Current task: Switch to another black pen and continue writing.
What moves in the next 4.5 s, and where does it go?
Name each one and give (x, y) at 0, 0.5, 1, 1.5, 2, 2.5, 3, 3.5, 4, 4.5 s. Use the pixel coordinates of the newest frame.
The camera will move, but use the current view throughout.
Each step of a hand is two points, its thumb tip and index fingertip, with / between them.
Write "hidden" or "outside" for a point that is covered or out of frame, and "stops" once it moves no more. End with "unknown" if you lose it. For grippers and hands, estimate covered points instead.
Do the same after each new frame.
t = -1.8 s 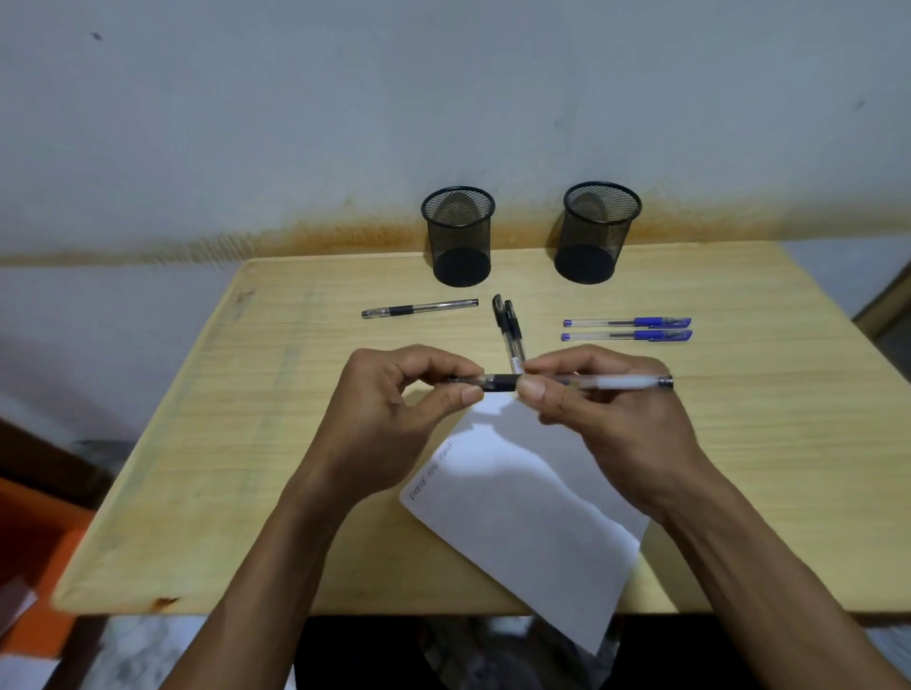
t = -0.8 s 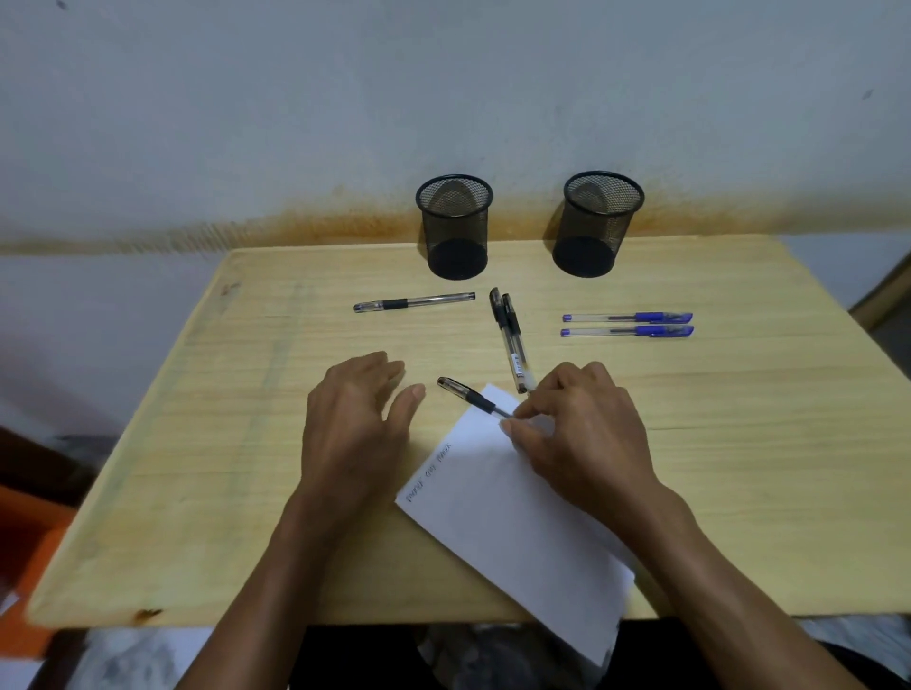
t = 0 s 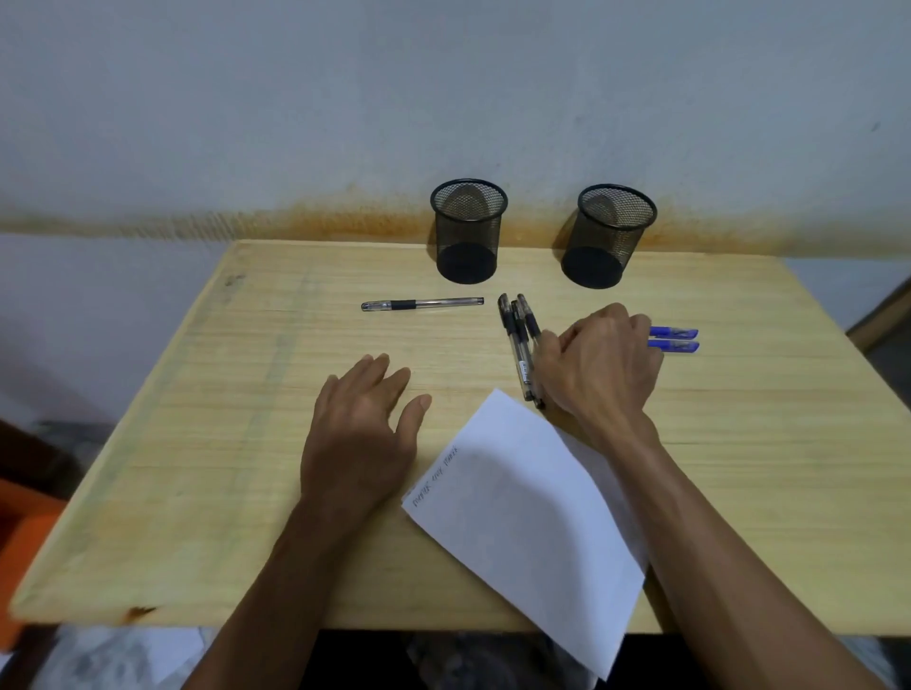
black gel pen: (423, 303) (423, 303) (439, 353) (570, 349) (629, 388) (535, 397) (537, 411) (539, 404) (603, 397) (652, 424)
left hand: (418, 402)/(400, 381) (417, 400)/(401, 380) (382, 372)/(368, 329) (487, 378)/(488, 362) (380, 391)/(372, 380) (459, 469)/(443, 427) (455, 474)/(448, 426) (455, 472)/(450, 426) (394, 411)/(395, 402) (365, 392)/(356, 405)
right hand: (555, 332)/(572, 353) (445, 292)/(449, 281) (453, 347)/(454, 349) (534, 352)/(526, 351) (558, 389)/(571, 383) (486, 431)/(484, 422) (477, 443)/(501, 439) (485, 431)/(509, 430) (519, 406)/(530, 400) (575, 413)/(587, 409)

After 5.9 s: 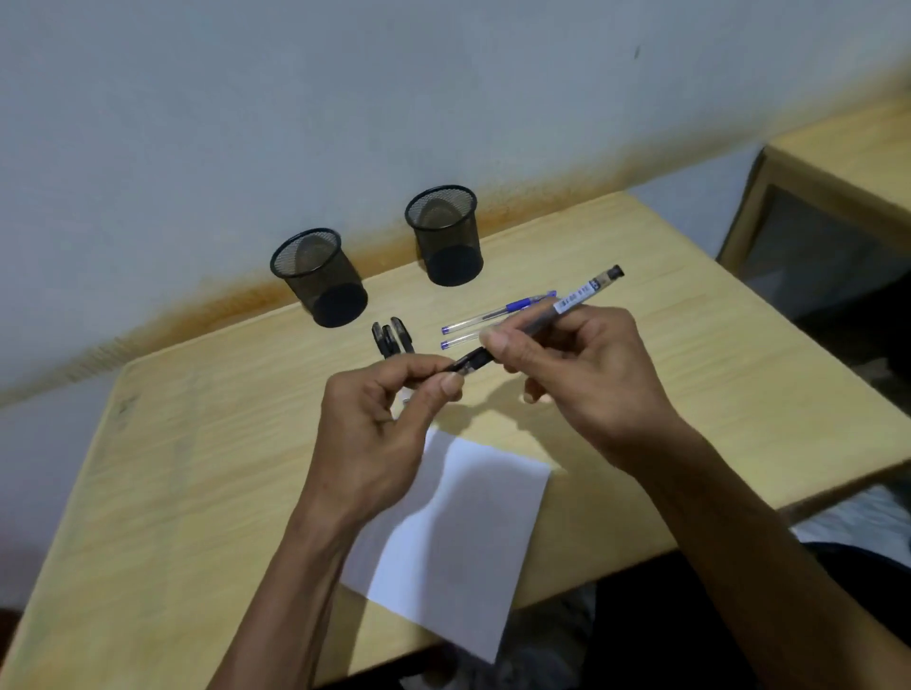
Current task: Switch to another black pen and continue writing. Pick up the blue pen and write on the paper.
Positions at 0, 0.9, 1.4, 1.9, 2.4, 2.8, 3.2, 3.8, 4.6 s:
black gel pen: (530, 327) outside outside outside hidden hidden hidden hidden hidden
blue gel pen: (477, 334) (477, 334) (477, 334) (477, 334) (477, 334) (477, 334) (477, 334) (497, 329) (404, 374)
left hand: (453, 375)/(464, 369) outside (910, 419)/(834, 364) (906, 419)/(828, 354) outside/(833, 356) (868, 402)/(820, 354) (539, 355)/(515, 315) (367, 501)/(356, 475) (355, 441)/(351, 417)
right hand: (492, 333)/(493, 335) outside outside outside outside outside (745, 341)/(745, 315) (499, 322)/(498, 328) (391, 373)/(384, 379)

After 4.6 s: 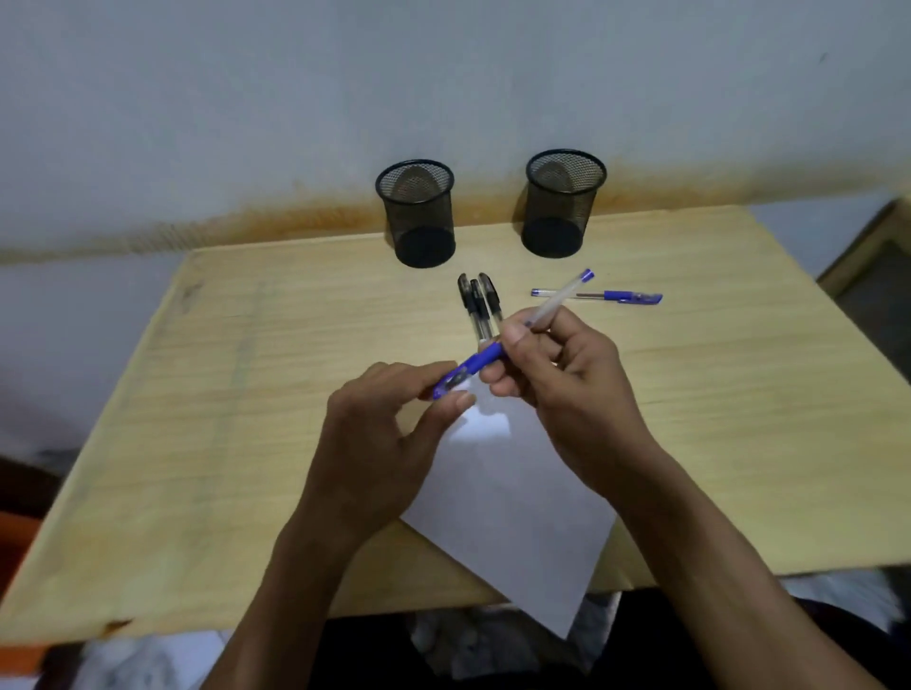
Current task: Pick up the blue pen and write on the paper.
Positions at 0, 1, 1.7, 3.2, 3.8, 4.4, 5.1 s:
blue gel pen: (515, 333) (560, 348) (501, 381) (501, 382) (502, 380) (524, 361) (551, 386)
blue pen cap: (448, 383) (364, 363) (363, 367) (363, 367) (363, 367) (363, 367) (336, 390)
left hand: (462, 388)/(453, 362) (365, 372)/(361, 380) (408, 451)/(399, 417) (402, 451)/(410, 422) (405, 451)/(411, 423) (406, 451)/(410, 425) (318, 389)/(326, 389)
right hand: (511, 328)/(499, 332) (494, 372)/(502, 364) (439, 417)/(452, 409) (439, 416)/(458, 413) (439, 413)/(461, 410) (454, 389)/(465, 384) (476, 399)/(490, 390)

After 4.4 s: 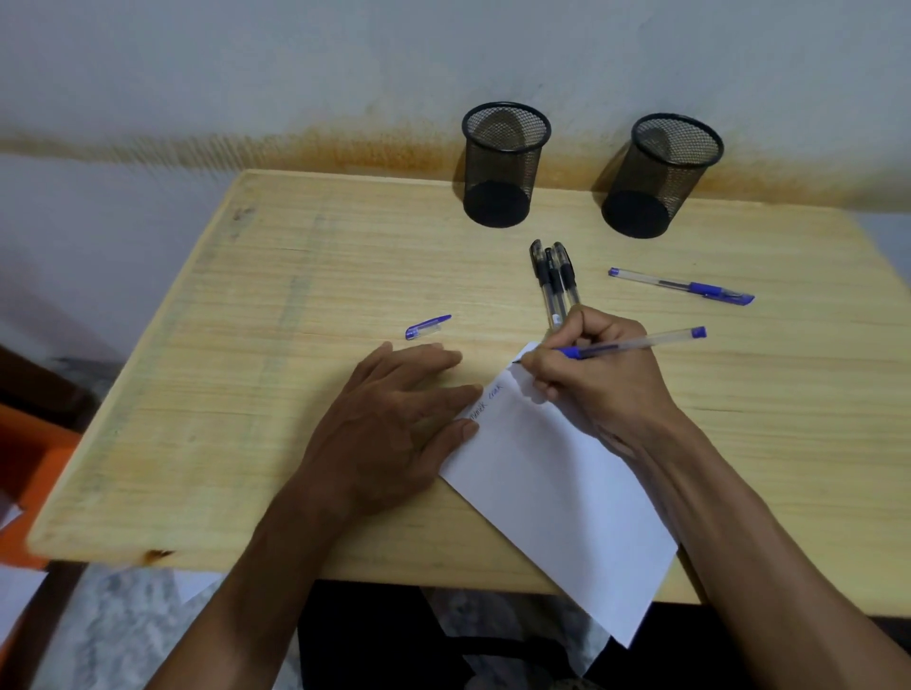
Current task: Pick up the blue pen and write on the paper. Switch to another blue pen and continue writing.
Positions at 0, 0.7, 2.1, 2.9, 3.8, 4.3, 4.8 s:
blue gel pen: (612, 346) (651, 379) (739, 367) (662, 320) (656, 329) stops
blue gel pen: (680, 286) (680, 286) (680, 286) (680, 286) (727, 271) (709, 293) (880, 216)
blue pen cap: (427, 326) (391, 345) (589, 347) hidden hidden hidden hidden
blue pen cap: hidden hidden hidden hidden hidden (602, 327) (428, 297)
left hand: (470, 422)/(471, 394) (375, 341)/(382, 342) (585, 341)/(603, 333) (488, 325)/(448, 303) (472, 330)/(436, 296) (612, 340)/(609, 320) (429, 317)/(427, 321)
right hand: (527, 364)/(543, 361) (559, 379)/(577, 372) (657, 361)/(657, 346) (668, 308)/(658, 331) (736, 270)/(722, 282) (661, 294)/(641, 295) (817, 214)/(794, 226)

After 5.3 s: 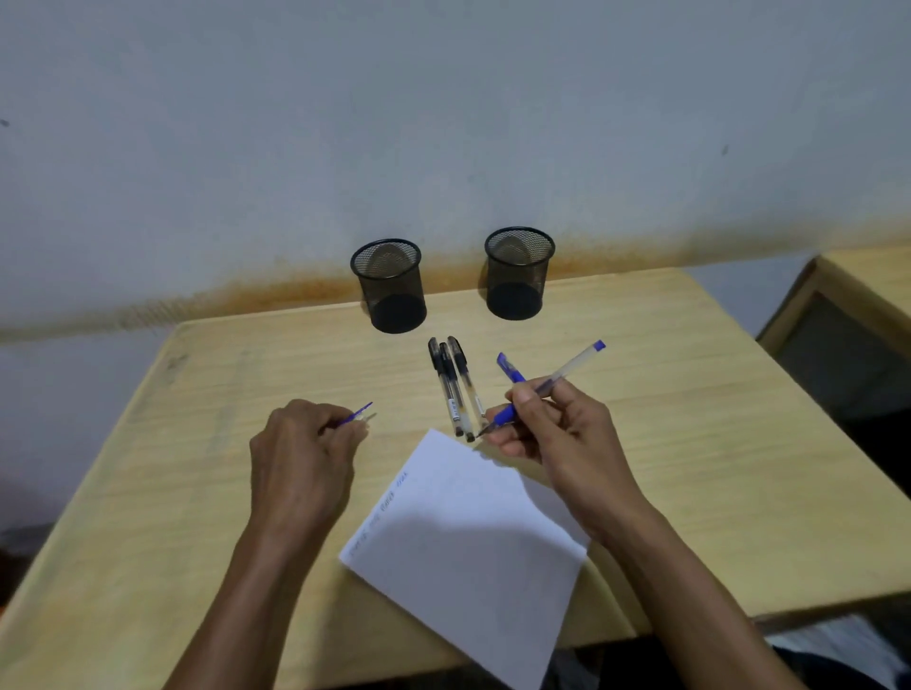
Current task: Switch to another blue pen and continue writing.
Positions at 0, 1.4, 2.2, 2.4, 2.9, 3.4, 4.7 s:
blue gel pen: (541, 391) (454, 434) (446, 435) (443, 434) (447, 431) (453, 429) (458, 425)
left hand: (357, 423)/(355, 435) (403, 504)/(395, 475) stops
right hand: (520, 389)/(507, 403) (425, 471)/(429, 460) (420, 461)/(436, 459) (417, 462)/(435, 460) (424, 460)/(441, 459) (431, 453)/(444, 453) (432, 444)/(450, 446)

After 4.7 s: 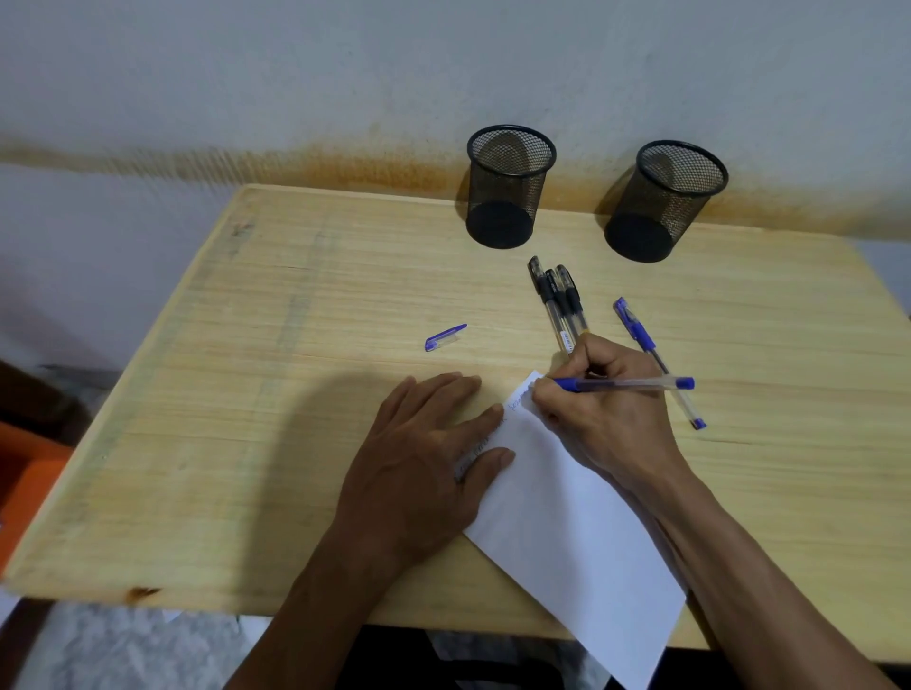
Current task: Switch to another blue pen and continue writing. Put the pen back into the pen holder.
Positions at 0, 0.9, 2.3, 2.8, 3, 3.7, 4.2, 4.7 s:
black gel pen: (578, 313) (578, 313) (578, 313) (578, 313) (578, 313) (578, 313) (578, 313) (573, 336)
blue gel pen: (615, 383) (761, 399) (760, 422) (751, 406) (675, 418) (735, 348) (685, 359) (688, 363)
blue pen cap: (446, 337) (447, 336) (609, 413) (624, 401) (581, 371) hidden hidden hidden
pair of black gel pens: (555, 310) (555, 310) (555, 310) (555, 310) (555, 310) (555, 310) (555, 310) (561, 333)
left hand: (499, 451)/(490, 412) (449, 342)/(433, 353) (603, 410)/(617, 400) (603, 393)/(625, 384) (589, 372)/(605, 360) (600, 332)/(563, 295) (583, 331)/(539, 301) (593, 333)/(557, 309)
right hand: (541, 389)/(563, 396) (648, 374)/(673, 376) (705, 420)/(700, 412) (782, 426)/(779, 400) (688, 431)/(687, 419) (729, 345)/(734, 364) (707, 328)/(708, 363) (674, 366)/(708, 334)

